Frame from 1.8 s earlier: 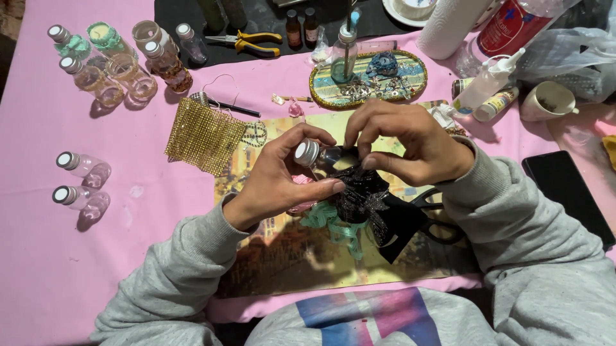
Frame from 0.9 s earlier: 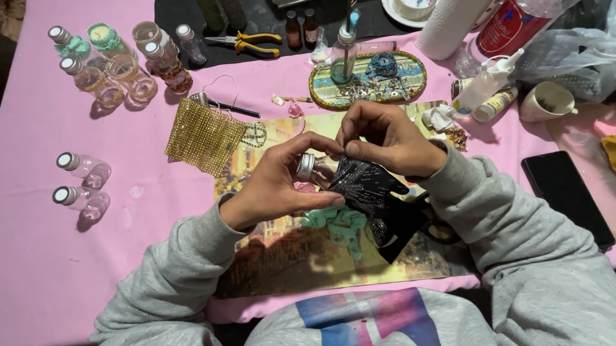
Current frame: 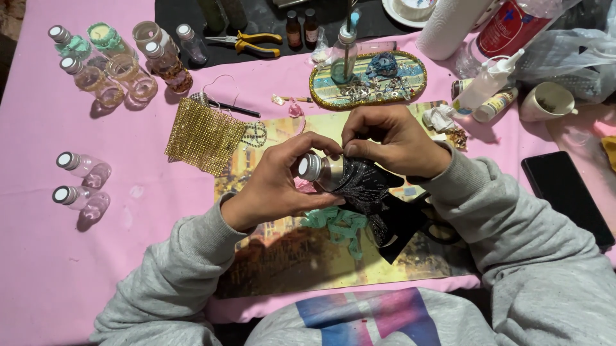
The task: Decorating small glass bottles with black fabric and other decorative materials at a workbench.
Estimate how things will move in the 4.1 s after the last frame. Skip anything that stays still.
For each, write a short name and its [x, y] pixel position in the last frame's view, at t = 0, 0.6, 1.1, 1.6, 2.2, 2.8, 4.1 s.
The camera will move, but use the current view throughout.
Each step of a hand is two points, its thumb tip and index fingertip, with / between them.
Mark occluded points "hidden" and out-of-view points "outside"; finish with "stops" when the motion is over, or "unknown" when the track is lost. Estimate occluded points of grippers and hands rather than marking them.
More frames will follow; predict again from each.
small clear glass bottle with silver cap: [330, 173] [328, 175] [315, 151] [317, 150] [317, 149] [316, 139] [310, 126]
black sparkly fabric strip: [372, 192] [371, 192] [357, 163] [360, 156] [360, 153] [356, 151] [344, 154]
left hand: [338, 202]/[338, 153] [336, 207]/[344, 156] [330, 176]/[325, 125] [337, 177]/[324, 128] [333, 171]/[324, 126] [326, 167]/[319, 113] [315, 155]/[312, 114]
right hand: [348, 150]/[350, 146] [342, 152]/[337, 150] [340, 190]/[335, 130] [354, 169]/[339, 121] [355, 166]/[341, 118] [356, 172]/[340, 113] [351, 148]/[333, 104]

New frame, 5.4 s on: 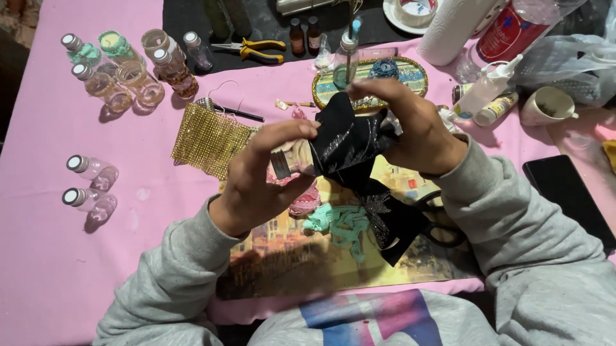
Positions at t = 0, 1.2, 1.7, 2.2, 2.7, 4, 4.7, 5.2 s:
small clear glass bottle with silver cap: [307, 154] [318, 182] [322, 180] [324, 183] [324, 184] [328, 178] [310, 157] [314, 157]
black sparkly fabric strip: [351, 154] [369, 182] [373, 186] [373, 184] [372, 183] [375, 200] [358, 166] [356, 162]
left hand: [322, 174]/[304, 133] [324, 192]/[340, 191] [323, 202]/[345, 189] [324, 203]/[346, 197] [324, 203]/[345, 197] [329, 197]/[355, 177] [318, 181]/[317, 129] [324, 181]/[322, 127]
right hand: [354, 142]/[362, 84] [376, 162]/[398, 138] [371, 181]/[360, 140] [380, 168]/[377, 142] [382, 168]/[378, 153] [342, 152]/[339, 152] [358, 201]/[349, 128] [356, 174]/[347, 129]

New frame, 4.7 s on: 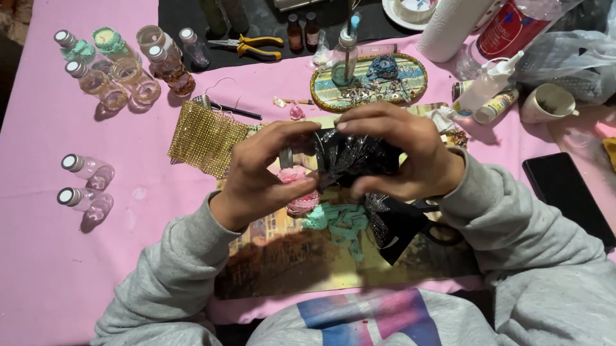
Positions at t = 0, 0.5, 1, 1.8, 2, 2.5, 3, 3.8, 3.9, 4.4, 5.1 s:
small clear glass bottle with silver cap: [310, 154] [314, 154] [314, 152] [302, 150] [297, 144] [293, 144] [294, 143] [295, 141] [295, 141] [296, 142] [300, 147]
black sparkly fabric strip: [358, 163] [356, 159] [357, 158] [345, 157] [345, 156] [347, 158] [343, 160] [342, 158] [342, 158] [343, 158] [347, 160]
left hand: [318, 178]/[316, 125] [323, 178]/[322, 123] [323, 176]/[323, 120] [314, 166]/[312, 120] [312, 161]/[305, 109] [310, 162]/[304, 112] [313, 156]/[307, 114] [311, 154]/[307, 114] [310, 154]/[308, 114] [314, 155]/[308, 115] [309, 169]/[307, 115]
right hand: [359, 198]/[349, 125] [356, 172]/[347, 125] [351, 170]/[344, 129] [363, 170]/[348, 114] [370, 151]/[359, 99] [383, 133]/[378, 113] [369, 138]/[372, 96] [367, 137]/[373, 88] [367, 138]/[373, 89] [367, 137]/[372, 89] [372, 135]/[369, 88]

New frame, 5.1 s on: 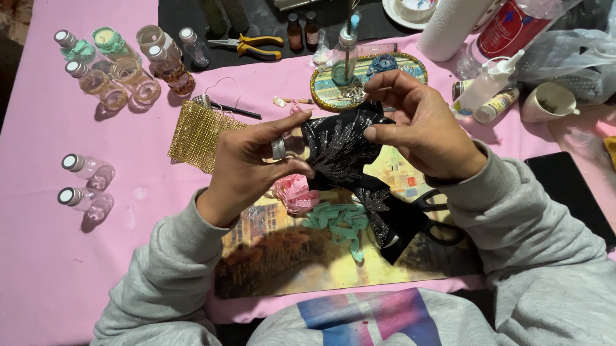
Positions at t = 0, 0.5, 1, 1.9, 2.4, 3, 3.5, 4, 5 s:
small clear glass bottle with silver cap: [299, 146] [295, 148] [322, 157] hidden hidden hidden [332, 201] stops
black sparkly fabric strip: [346, 159] [370, 168] [373, 188] [358, 194] [371, 172] [373, 163] [369, 149] [373, 151] [376, 131]
left hand: [309, 167]/[307, 114] [285, 140]/[289, 124] [319, 168]/[313, 135] [343, 168]/[343, 151] [316, 153]/[308, 130] [314, 162]/[318, 149] [313, 153]/[311, 133] [300, 134]/[300, 124] [287, 147]/[278, 126]
right hand: [371, 134]/[368, 87] [389, 133]/[380, 80] [384, 180]/[358, 123] [368, 184]/[343, 130] [402, 144]/[395, 133] [391, 165]/[395, 138] [403, 156]/[415, 141] [413, 134]/[410, 128] [391, 127]/[392, 117]

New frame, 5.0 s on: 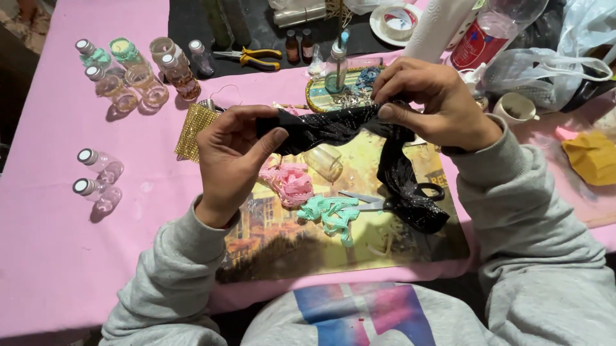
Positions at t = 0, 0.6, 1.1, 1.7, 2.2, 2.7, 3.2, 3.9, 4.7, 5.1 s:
black sparkly fabric strip: [366, 119] [365, 121] [381, 144] [365, 151] [373, 136] [351, 158] [353, 164] [336, 143] [325, 136] [331, 130]
left hand: [282, 134]/[274, 114] [279, 134]/[272, 120] [316, 140]/[312, 117] [325, 156]/[331, 160] [312, 168]/[317, 170] [327, 186]/[341, 175] [336, 194]/[353, 182] [318, 138]/[330, 132] [301, 127]/[318, 118] [308, 117]/[327, 105]
right hand: [380, 117]/[381, 107] [382, 112]/[378, 104] [374, 114]/[370, 110] [369, 142]/[357, 136] [425, 73]/[411, 76] [373, 126]/[367, 127] [359, 102]/[379, 108] [358, 124]/[355, 146] [346, 153]/[345, 142] [334, 177]/[323, 159]

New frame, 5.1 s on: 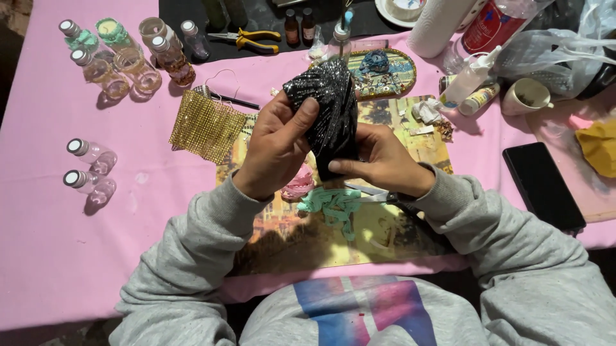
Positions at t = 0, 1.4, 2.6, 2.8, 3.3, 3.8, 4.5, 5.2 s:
black sparkly fabric strip: [332, 115] [322, 126] [270, 171] [270, 172] [266, 171] [261, 173] [246, 175] [249, 175]
left hand: [308, 102]/[329, 89] [245, 101]/[261, 105] [185, 184]/[199, 187] [223, 194]/[226, 184] [319, 157]/[338, 167] [345, 160]/[344, 138] [350, 153]/[359, 148] [317, 166]/[320, 148]
right hand: [336, 165]/[324, 146] [373, 177]/[363, 167] [360, 144]/[354, 144] [352, 146]/[351, 148] [350, 155]/[342, 150] [352, 143]/[352, 117] [364, 147]/[351, 132] [378, 102]/[380, 104]

